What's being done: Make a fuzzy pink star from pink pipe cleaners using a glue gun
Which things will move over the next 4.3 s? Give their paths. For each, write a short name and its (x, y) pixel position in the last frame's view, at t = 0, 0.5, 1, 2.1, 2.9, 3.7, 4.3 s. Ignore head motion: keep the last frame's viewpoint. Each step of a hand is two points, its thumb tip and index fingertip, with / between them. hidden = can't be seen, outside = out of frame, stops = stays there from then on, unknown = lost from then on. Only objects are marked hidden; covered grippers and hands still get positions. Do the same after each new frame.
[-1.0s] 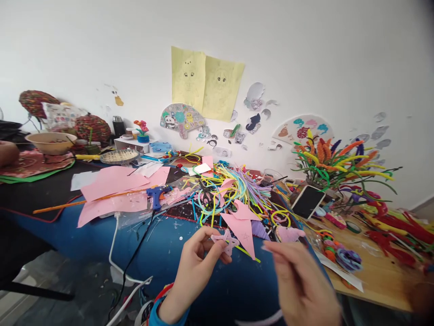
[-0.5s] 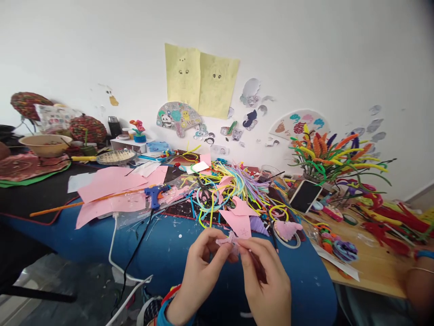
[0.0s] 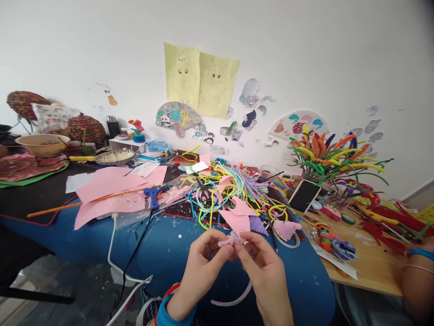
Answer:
pink pipe cleaner star: (231, 242) (229, 243) (228, 245) (226, 249) (227, 247) (227, 254) (225, 253)
long pink pipe cleaner: (241, 295) (244, 286) (244, 295) (258, 301) (259, 305) (260, 305) (261, 314)
left hand: (232, 244)/(229, 247) (230, 237)/(230, 243) (228, 239)/(227, 242) (226, 249)/(224, 246) (228, 241)/(224, 238) (222, 248)/(220, 251) (218, 252)/(218, 254)
right hand: (235, 245)/(238, 237) (233, 242)/(236, 238) (231, 244)/(234, 240) (229, 251)/(236, 239) (229, 247)/(227, 248) (228, 252)/(227, 256) (223, 254)/(222, 257)

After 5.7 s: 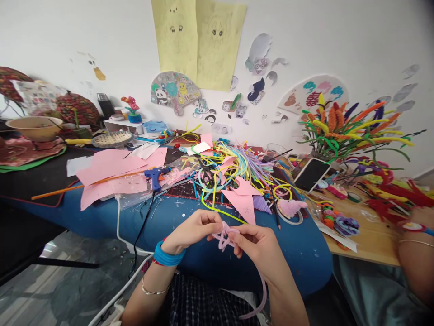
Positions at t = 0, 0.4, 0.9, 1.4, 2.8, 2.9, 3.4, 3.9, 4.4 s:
pink pipe cleaner star: (224, 236) (226, 236) (225, 231) (227, 244) (226, 231) (226, 231) (224, 229) (221, 225) (219, 220)
long pink pipe cleaner: (264, 290) (264, 289) (237, 231) (271, 274) (231, 211) (228, 206) (232, 218) hidden hidden
left hand: (226, 228)/(220, 235) (225, 229)/(222, 235) (222, 223)/(218, 231) (224, 234)/(223, 241) (218, 220)/(221, 227) (218, 223)/(221, 228) (214, 221)/(216, 226) (214, 219)/(216, 223) (212, 220)/(215, 221)
right hand: (228, 232)/(225, 236) (227, 232)/(224, 234) (235, 232)/(236, 235) (233, 227)/(233, 230) (236, 205)/(235, 209) (234, 205)/(233, 211) (233, 209)/(234, 214) (230, 213)/(227, 216) (218, 235)/(217, 226)

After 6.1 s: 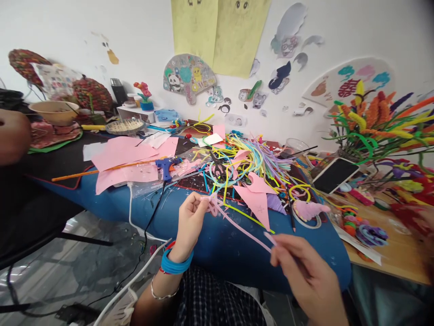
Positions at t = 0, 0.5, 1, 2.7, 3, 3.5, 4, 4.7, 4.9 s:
pink pipe cleaner star: (213, 205) (226, 215) (235, 220) (225, 209) (226, 212) (232, 218) (231, 219) (235, 226) (235, 224)
long pink pipe cleaner: (250, 235) (233, 252) (240, 253) (265, 273) (231, 276) (230, 271) (230, 277) (226, 281) (224, 279)
left hand: (209, 197)/(206, 207) (222, 206)/(219, 213) (229, 213)/(229, 219) (219, 205)/(219, 210) (218, 207)/(219, 210) (226, 214)/(227, 218) (226, 221)/(230, 220) (229, 230)/(236, 225) (230, 226)/(234, 227)
right hand: (276, 248)/(270, 244) (237, 223)/(232, 222) (235, 220)/(236, 215) (319, 260)/(307, 275) (241, 229)/(235, 221) (234, 225)/(229, 231) (230, 224)/(227, 224) (234, 226)/(228, 222) (235, 226)/(229, 221)

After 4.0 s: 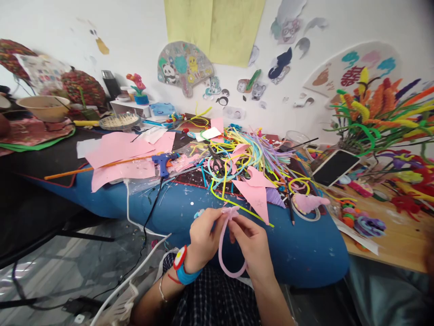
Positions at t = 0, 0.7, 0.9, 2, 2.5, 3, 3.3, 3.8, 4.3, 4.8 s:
pink pipe cleaner star: (230, 215) (234, 222) (234, 220) (232, 218) (225, 212) (222, 210) (228, 219) (231, 223) (234, 226) (233, 222)
long pink pipe cleaner: (229, 273) (225, 276) (223, 274) (227, 236) (245, 230) (253, 231) (240, 239) (235, 251) (230, 254) (233, 252)
left hand: (224, 216)/(229, 215) (227, 226)/(234, 220) (228, 222)/(232, 223) (229, 211)/(228, 220) (222, 205)/(222, 212) (219, 202)/(217, 207) (224, 209)/(222, 215) (225, 213)/(225, 219) (232, 217)/(228, 223) (229, 215)/(231, 220)
right hand: (229, 220)/(225, 219) (232, 221)/(226, 217) (234, 221)/(227, 216) (233, 222)/(237, 210) (272, 262)/(250, 252) (289, 224)/(275, 205) (254, 222)/(247, 202) (244, 224)/(232, 206) (236, 228)/(238, 210) (234, 224)/(234, 215)

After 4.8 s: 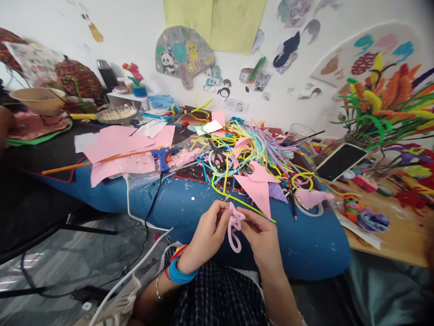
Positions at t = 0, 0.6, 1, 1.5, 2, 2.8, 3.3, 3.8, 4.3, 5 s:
pink pipe cleaner star: (235, 217) (233, 214) (235, 215) (230, 213) (227, 216) (226, 216) (229, 213) (227, 212) (229, 213) (223, 205)
long pink pipe cleaner: (235, 247) (236, 240) (239, 247) (225, 231) (233, 233) (275, 245) (276, 245) (274, 225) (242, 201) (230, 219)
left hand: (231, 211)/(232, 216) (230, 208)/(229, 213) (228, 210)/(230, 214) (225, 205)/(225, 212) (224, 207)/(222, 213) (222, 210)/(222, 215) (225, 207)/(224, 212) (224, 207)/(224, 211) (225, 209)/(226, 212) (217, 200)/(220, 204)
right hand: (236, 219)/(236, 210) (240, 225)/(238, 212) (252, 222)/(249, 223) (226, 239)/(227, 234) (240, 235)/(230, 234) (332, 285)/(342, 279) (246, 239)/(256, 217) (232, 222)/(230, 221) (234, 221)/(236, 233) (229, 230)/(232, 234)

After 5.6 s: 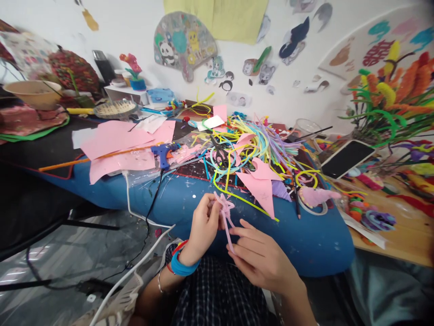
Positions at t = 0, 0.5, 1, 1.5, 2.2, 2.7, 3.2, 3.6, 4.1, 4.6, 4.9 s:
pink pipe cleaner star: (224, 206) (226, 209) (230, 214) (234, 212) (237, 216) (241, 218) (243, 223) (239, 224) (246, 233) (240, 225) (240, 225)
long pink pipe cleaner: (229, 239) (246, 223) (247, 222) (250, 229) (269, 248) (267, 265) (254, 270) (240, 253) (242, 252) hidden hidden
left hand: (220, 199)/(220, 205) (221, 203)/(221, 206) (235, 213)/(233, 218) (236, 213)/(229, 206) (231, 214)/(233, 218) (235, 218)/(236, 220) (238, 223)/(241, 225) (238, 218)/(236, 222) (243, 223)/(240, 226) (236, 217)/(234, 221) (234, 219)/(229, 224)
right hand: (236, 253)/(227, 258) (254, 225)/(245, 224) (247, 220)/(241, 221) (242, 225)/(236, 218) (291, 241)/(281, 211) (300, 268)/(260, 261) (263, 251)/(232, 231) (253, 234)/(246, 205) (244, 214)/(238, 214) (245, 224)/(233, 217) (237, 221)/(229, 214)

